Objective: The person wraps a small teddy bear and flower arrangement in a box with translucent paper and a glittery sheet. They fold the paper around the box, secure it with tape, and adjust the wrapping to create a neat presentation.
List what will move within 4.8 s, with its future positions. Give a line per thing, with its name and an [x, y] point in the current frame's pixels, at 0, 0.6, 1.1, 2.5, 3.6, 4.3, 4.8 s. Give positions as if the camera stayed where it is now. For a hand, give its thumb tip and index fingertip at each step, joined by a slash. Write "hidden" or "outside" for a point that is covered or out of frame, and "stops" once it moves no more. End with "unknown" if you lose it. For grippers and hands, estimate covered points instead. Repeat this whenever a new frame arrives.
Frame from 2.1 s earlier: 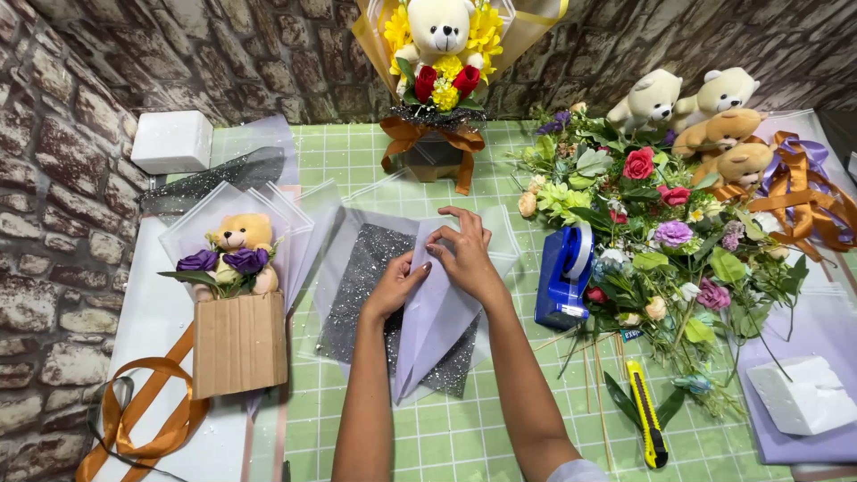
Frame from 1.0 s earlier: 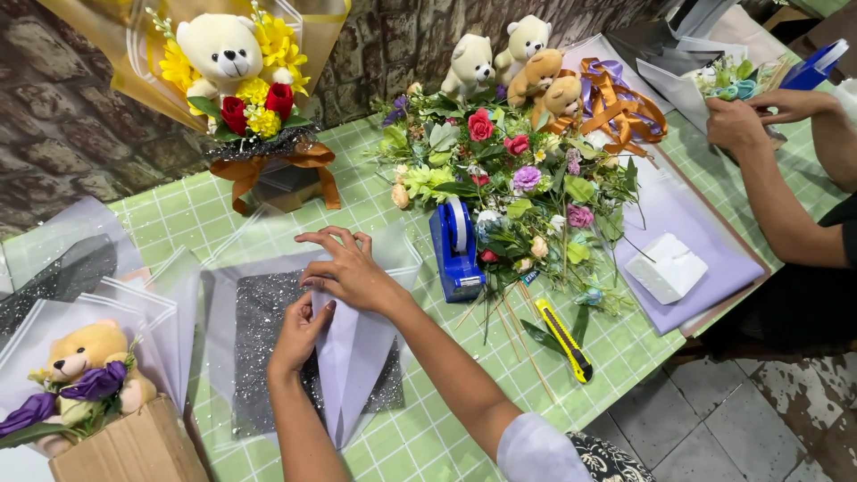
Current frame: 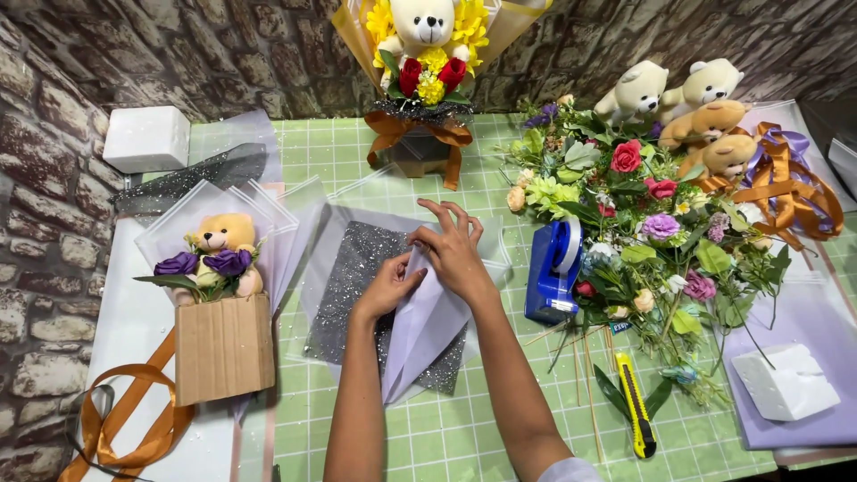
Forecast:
folded lavender translucent paper cone: [428, 312] [423, 311] [414, 257] [456, 267] [453, 273] [452, 269] [438, 222]
left hand: [427, 275]/[432, 259] [426, 271]/[432, 262] [386, 241]/[387, 241] [426, 277]/[424, 238] [423, 276]/[424, 241] [416, 277]/[423, 248] [402, 268]/[395, 236]
right hand: [415, 242]/[413, 245] [413, 245]/[417, 244] [437, 217]/[496, 181] [636, 223]/[657, 208] [641, 239]/[660, 209] [560, 226]/[607, 200] [493, 229]/[509, 186]

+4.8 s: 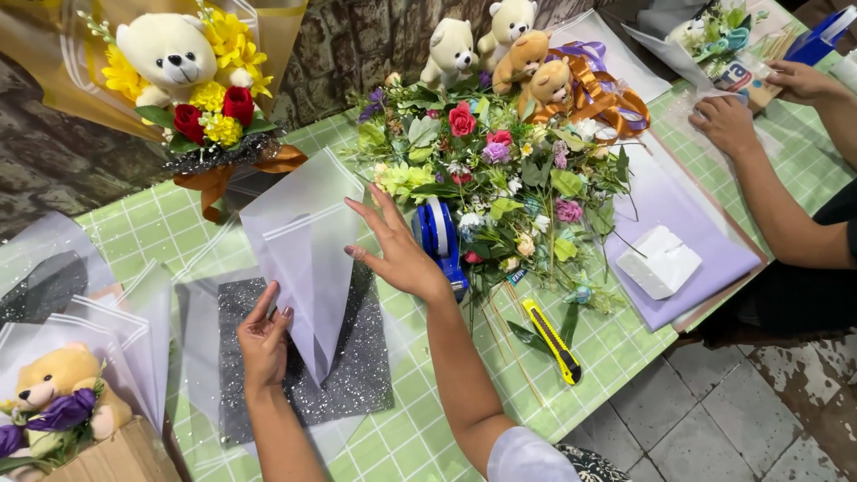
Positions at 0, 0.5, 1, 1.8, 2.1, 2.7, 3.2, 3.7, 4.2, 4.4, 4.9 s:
folded lavender translucent paper cone: [309, 252] [317, 244] [306, 304] [327, 332] [316, 327] [317, 340] [321, 339] [318, 335] [305, 324] stops
left hand: [291, 314]/[270, 284] [295, 325]/[275, 293] [300, 386]/[264, 353] [354, 409]/[330, 386] [338, 397]/[313, 372] [332, 398]/[313, 369] [342, 401]/[320, 375] [338, 402]/[326, 367] [337, 375]/[316, 348] stops
right hand: [346, 249]/[344, 199] [350, 237]/[395, 173] [330, 326]/[333, 275] [298, 379]/[292, 344] [289, 352]/[275, 332] [349, 400]/[335, 370] [345, 411]/[338, 372] [340, 418]/[329, 384] [353, 385]/[345, 356] [378, 357]/[368, 341] [458, 282]/[451, 279]

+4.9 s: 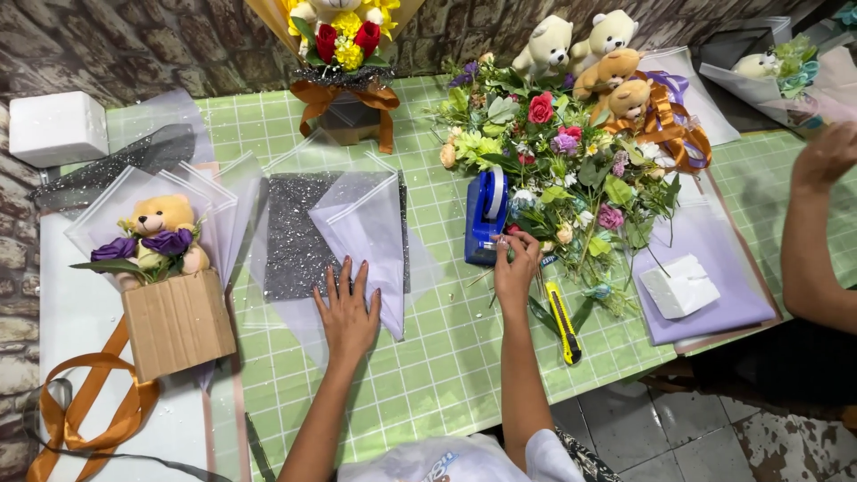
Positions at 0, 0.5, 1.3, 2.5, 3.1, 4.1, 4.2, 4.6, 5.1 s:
left hand: [378, 291]/[366, 266] [379, 291]/[366, 266] [379, 291]/[366, 266] [378, 296]/[359, 267] [378, 296]/[359, 272] [385, 299]/[356, 264] [386, 299]/[357, 265] [387, 295]/[349, 261] [371, 290]/[357, 266]
right hand: [501, 244]/[495, 241] [501, 251]/[496, 256] [496, 262]/[497, 268] [372, 289]/[347, 264] [369, 291]/[348, 268] [376, 287]/[392, 251] [378, 287]/[394, 250] [397, 272]/[411, 249] [399, 271]/[402, 253]

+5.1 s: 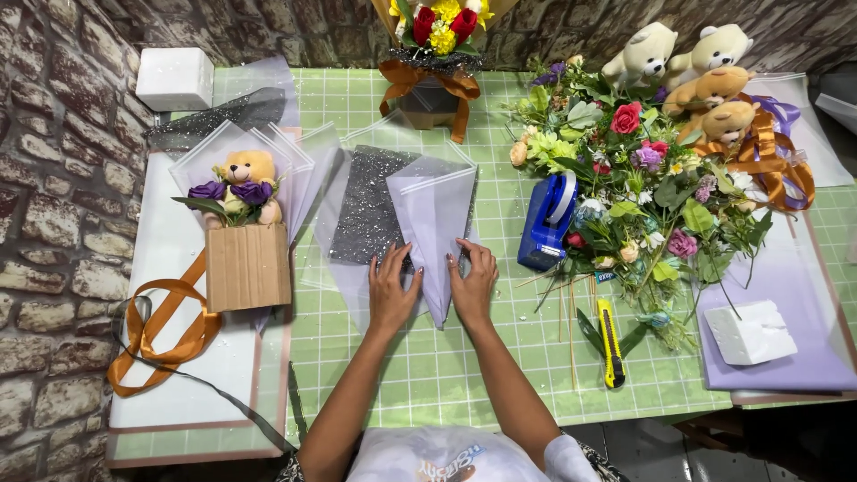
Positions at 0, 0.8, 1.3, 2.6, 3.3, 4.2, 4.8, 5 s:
cardboard box with teddy bear and purple roses: [246, 234] [246, 234] [246, 234] [246, 234] [246, 239] [341, 231] [355, 237] [356, 237]
left hand: [422, 270]/[412, 246] [411, 248]/[411, 227] [400, 246]/[386, 225] [407, 251]/[394, 220] [246, 256]/[212, 252] [352, 254]/[310, 239] [367, 263]/[315, 254] [370, 263]/[324, 254]
right hand: [451, 258]/[457, 241] [443, 259]/[449, 242] [451, 258]/[479, 226] [433, 262]/[448, 225] [283, 269]/[302, 244] [358, 273]/[379, 232] [452, 241]/[472, 229] [455, 241]/[461, 240]

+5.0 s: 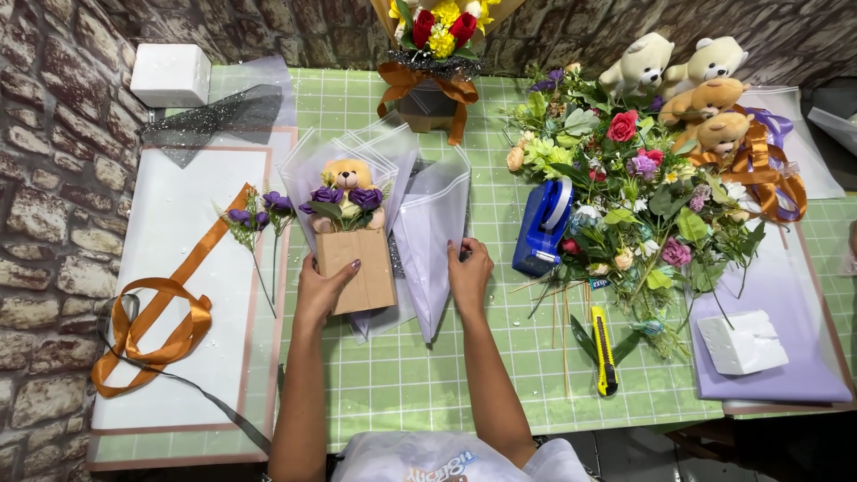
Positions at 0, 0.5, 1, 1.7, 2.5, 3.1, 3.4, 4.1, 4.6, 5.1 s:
folded lavender translucent paper cone: [433, 237] [441, 239] [451, 225] [466, 194] [492, 170] [433, 194] [431, 193] [409, 182] [304, 149] [303, 171]
cardboard box with teddy bear and purple roses: [352, 238] [379, 233] [405, 234] [406, 234] [390, 222] [388, 222] [390, 217] [401, 237] [404, 210] [391, 231]
left hand: [365, 265]/[320, 254] [391, 267]/[341, 228] [370, 250]/[372, 245] [420, 268]/[375, 230] [388, 260]/[354, 237] [371, 248]/[343, 223] [402, 255]/[405, 225] [395, 259]/[393, 228] [397, 240]/[378, 213] [380, 247]/[368, 235]
right hand: [452, 244]/[458, 244] [448, 247]/[448, 241] [441, 251]/[454, 233] [449, 251]/[434, 241] [512, 209]/[539, 188] [437, 203]/[475, 173] [431, 205]/[464, 175] [398, 243]/[435, 218] [397, 260]/[408, 218] [401, 249]/[445, 213]

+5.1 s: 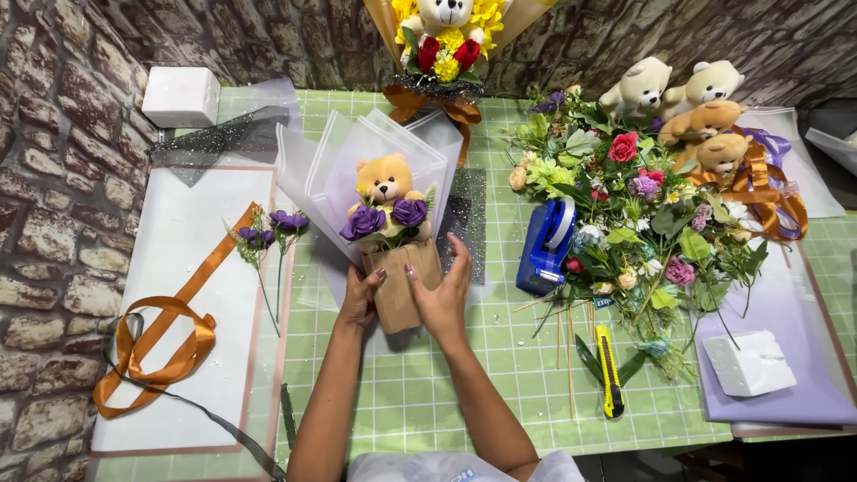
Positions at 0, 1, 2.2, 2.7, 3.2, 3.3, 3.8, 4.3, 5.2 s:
folded lavender translucent paper cone: [311, 191] [339, 183] [337, 180] [341, 195] [345, 198] [345, 199] [345, 199] [342, 200] [331, 191]
cardboard box with teddy bear and purple roses: [398, 250] [415, 263] [425, 265] [420, 266] stops
left hand: [386, 266]/[373, 253] [365, 256]/[379, 241] [372, 258]/[380, 241] [356, 225]/[340, 205] [369, 246]/[353, 235] [371, 255]/[372, 249] [370, 255]/[380, 256] [372, 257]/[380, 264] [400, 261]/[383, 254]
right hand: [407, 268]/[452, 233] [418, 281]/[457, 234] [433, 278]/[462, 236] [424, 278]/[457, 247] [420, 280]/[450, 258] [420, 280]/[450, 259] [421, 282]/[446, 256] [419, 284]/[458, 261] [422, 284]/[426, 256]

